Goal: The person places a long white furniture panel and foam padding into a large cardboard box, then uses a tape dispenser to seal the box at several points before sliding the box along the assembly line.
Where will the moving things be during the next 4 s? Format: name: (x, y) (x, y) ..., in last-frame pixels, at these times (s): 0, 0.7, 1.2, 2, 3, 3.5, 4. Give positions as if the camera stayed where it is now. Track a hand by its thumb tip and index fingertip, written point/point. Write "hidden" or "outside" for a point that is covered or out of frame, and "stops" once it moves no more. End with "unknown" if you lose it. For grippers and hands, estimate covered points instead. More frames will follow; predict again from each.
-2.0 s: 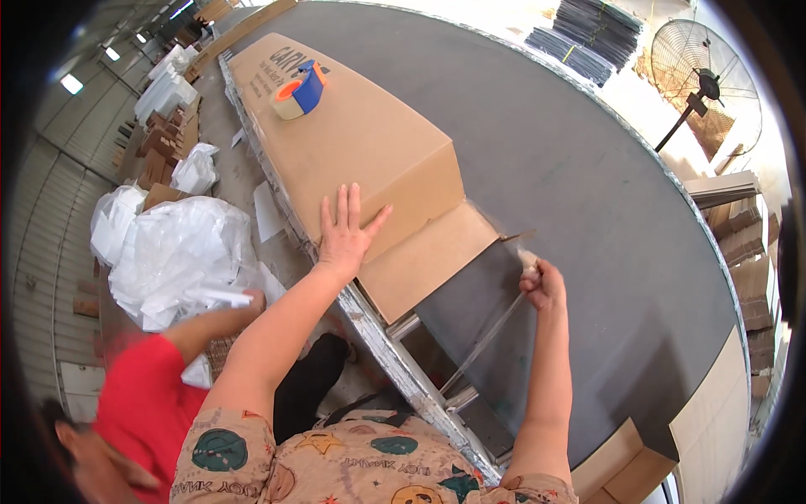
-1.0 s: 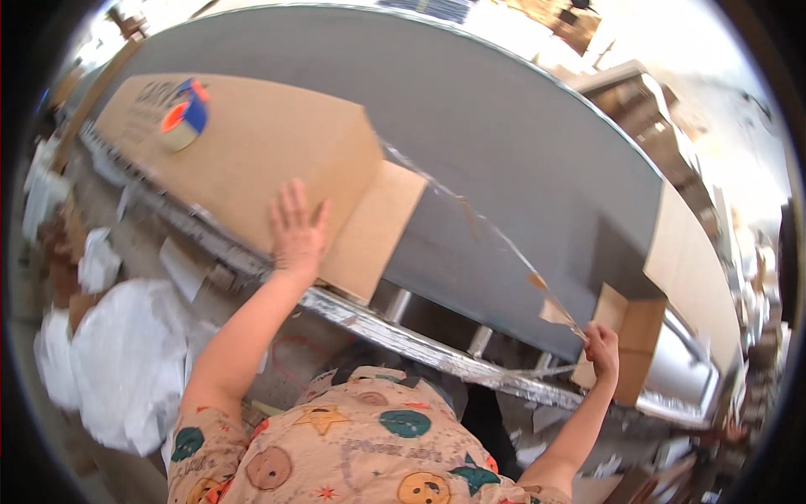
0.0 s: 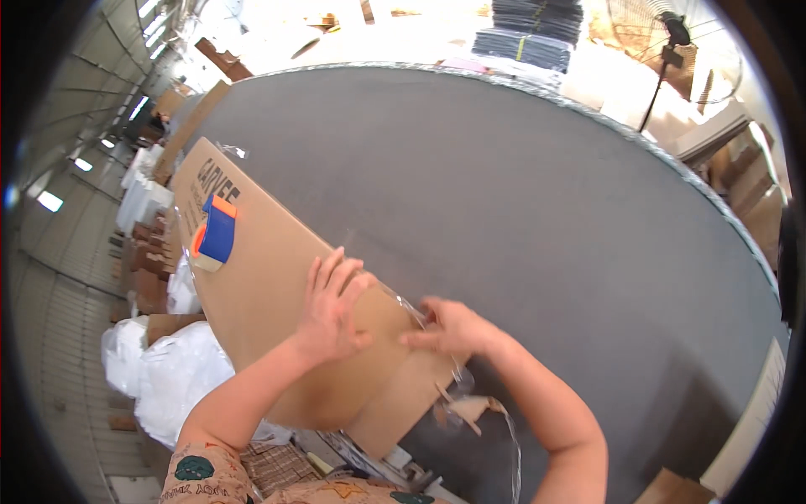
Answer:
long GARVEE cardboard box: (271, 277) (281, 222) (294, 286) (306, 276) (322, 263) (357, 273) (395, 282)
clear tape strip with cardboard scraps: (462, 397) (498, 267) (583, 369) outside outside outside hidden
left hand: (366, 330)/(369, 278) (360, 318)/(359, 285) (325, 285)/(328, 255) (359, 236)/(362, 207) (301, 271)/(303, 229) unknown
right hand: (416, 327)/(425, 311) (487, 221)/(490, 225) (618, 364)/(636, 340) outside unknown

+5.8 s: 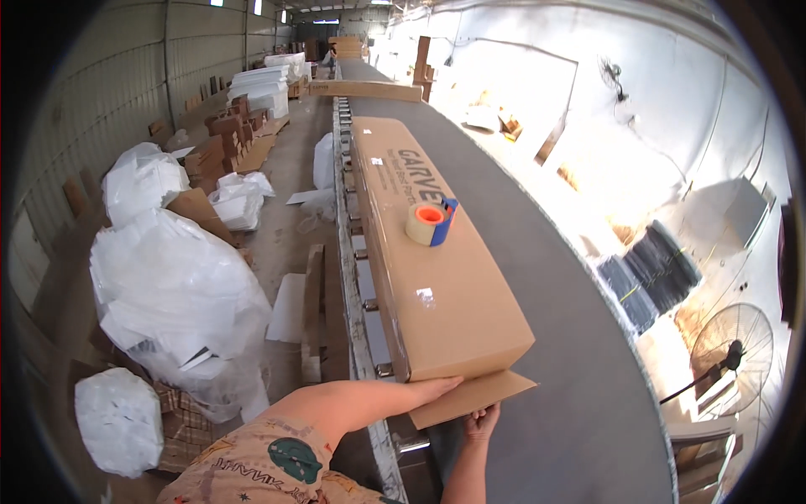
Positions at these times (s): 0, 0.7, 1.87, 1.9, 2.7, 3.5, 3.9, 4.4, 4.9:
long GARVEE cardboard box: (428, 252) (483, 273) (417, 246) (417, 250) (424, 257) (431, 246) (439, 240) (438, 241) (430, 231)
blue and orange tape dispenser: (431, 223) (431, 223) (453, 237) (454, 239) (461, 279) (439, 377) (521, 350) (494, 337) (396, 320)
left hand: (478, 397)/(489, 395) (490, 387)/(511, 350) (447, 374)/(452, 341) (448, 374)/(454, 342) (441, 354)/(442, 319) (436, 343)/(464, 302) (469, 341)/(480, 307) (462, 331)/(479, 304) (495, 308)/(508, 303)
right hand: (523, 417)/(512, 422) (580, 361)/(568, 359) (462, 237)/(466, 262) (466, 240)/(470, 263) (462, 259)/(484, 264) (442, 370)/(460, 373) (544, 349)/(528, 353) (511, 344)/(497, 349) (412, 337)/(424, 345)

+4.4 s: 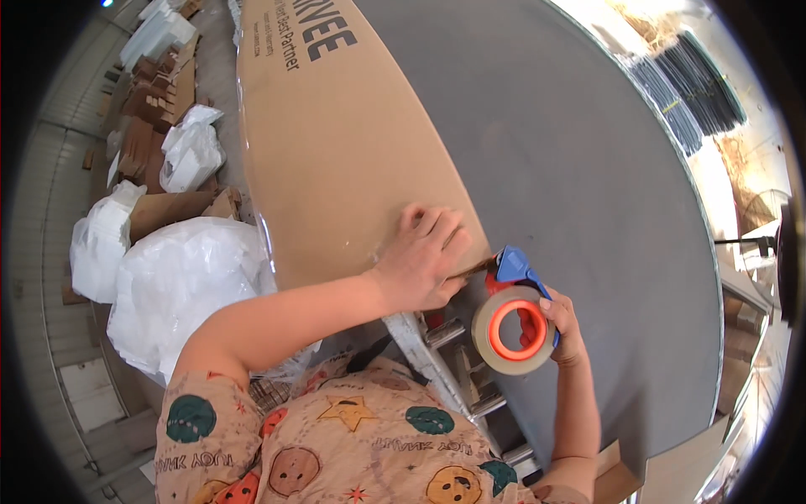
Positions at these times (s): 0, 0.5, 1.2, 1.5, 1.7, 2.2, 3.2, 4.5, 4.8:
long GARVEE cardboard box: (340, 145) (375, 100) (368, 90) (348, 92) (327, 108) (302, 111) (382, 92) (318, 7) (318, 7)
blue and orange tape dispenser: (514, 319) (365, 352) (281, 331) (401, 353) (518, 278) (479, 276) (288, 248) (227, 133) (333, 18)
left hand: (457, 282)/(469, 236) (502, 254)/(520, 217) (302, 285)/(334, 295) (474, 224)/(483, 195) (459, 209)/(470, 188) (430, 212)/(446, 187) (310, 260)/(333, 259) (224, 255)/(223, 253) (239, 262)/(242, 261)
right hand: (542, 301)/(519, 283) (389, 358)/(412, 332) (285, 318)/(309, 301) (412, 340)/(425, 320) (539, 259)/(525, 253) (478, 259)/(464, 236) (308, 246)/(315, 235) (211, 117)/(230, 102) (320, 8)/(328, 6)

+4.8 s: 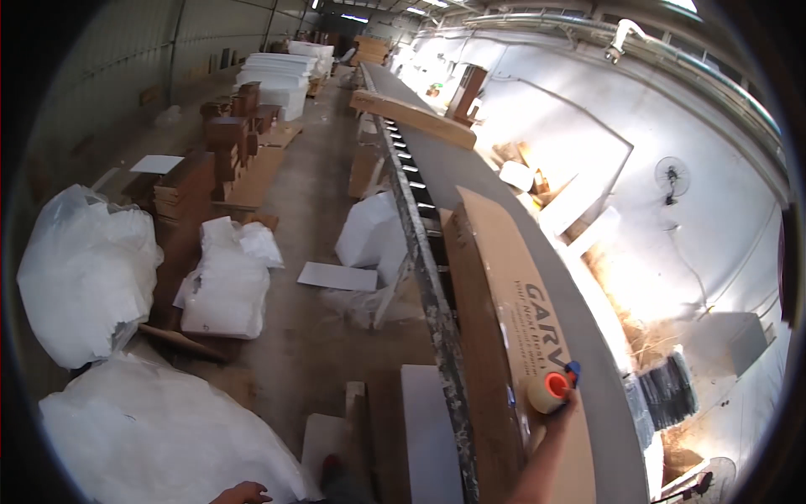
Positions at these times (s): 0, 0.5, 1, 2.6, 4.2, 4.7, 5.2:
long GARVEE cardboard box: (523, 340) (523, 340) (523, 340) (519, 346) (467, 240) (464, 232) (456, 228)
blue and orange tape dispenser: (553, 388) (554, 387) (551, 384) (543, 318) stops
clear tape strip: (498, 259) (498, 259) (498, 259) (498, 259) (498, 259) (487, 264) (442, 197)
left hand: (268, 497)/(260, 487) (289, 414)/(281, 405) (366, 389)/(364, 384) unknown
right hand: (569, 391)/(563, 380) (569, 389)/(561, 390) (559, 391)/(563, 389) (560, 393)/(564, 391) (406, 226)/(435, 215) (399, 219)/(428, 215) (398, 213)/(427, 211)

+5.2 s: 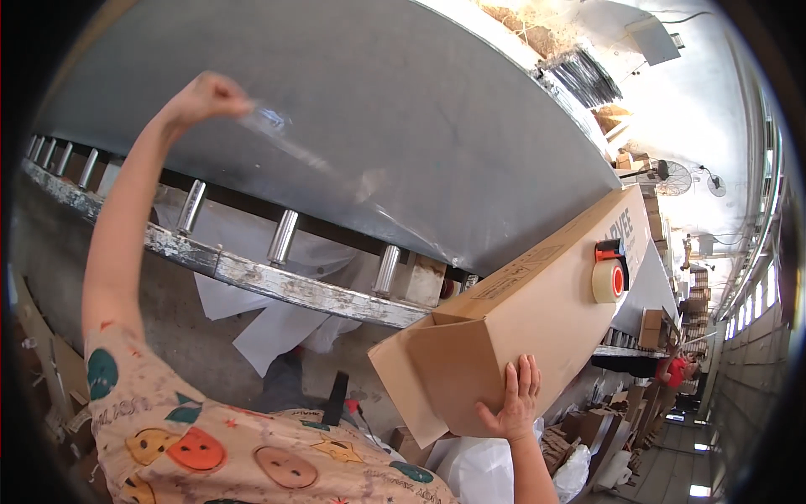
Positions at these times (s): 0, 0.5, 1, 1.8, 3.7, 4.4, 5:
long GARVEE cardboard box: (542, 321) (541, 328) (546, 328) (546, 328) (517, 253) (517, 257) (513, 299)
clear tape strip: (296, 149) (229, 77) (603, 457) outside hidden hidden hidden
left hand: (252, 93)/(243, 102) (224, 3)/(210, 15) outside (466, 495)/(482, 481) (381, 183)/(422, 185) (325, 256)/(398, 207) (356, 313)/(430, 309)
right hand: (481, 403)/(510, 364) (472, 399)/(504, 358) (528, 484)/(570, 467) outside outside unknown

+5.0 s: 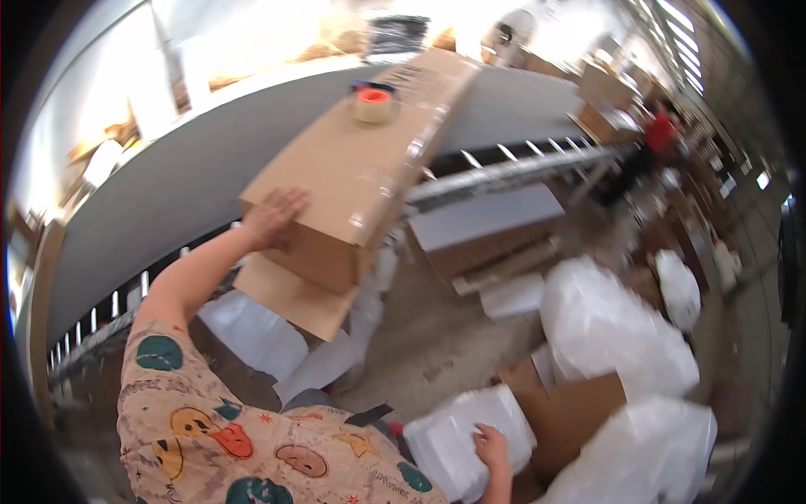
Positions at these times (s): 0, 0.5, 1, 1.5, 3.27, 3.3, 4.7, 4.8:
long GARVEE cardboard box: (359, 164) (281, 169) (268, 188) (262, 179) (220, 164) (219, 171) (267, 193) (259, 193)
blue and orange tape dispenser: (373, 102) (373, 102) (373, 102) (373, 102) (345, 350) (330, 372) (318, 320) (283, 351)
left hand: (281, 249)/(301, 202) (281, 255)/(286, 223) (270, 259)/(275, 235) (270, 272)/(274, 233) (232, 281)/(248, 243) (232, 280)/(248, 241) (188, 230)/(203, 229) (183, 231)/(199, 231)
right hand: (474, 431)/(478, 422) (301, 265)/(293, 210) (268, 365)/(273, 361) (292, 301)/(281, 302) (299, 328)/(317, 312) (281, 357)/(302, 338) (308, 308)/(306, 306) (268, 336)/(280, 325)

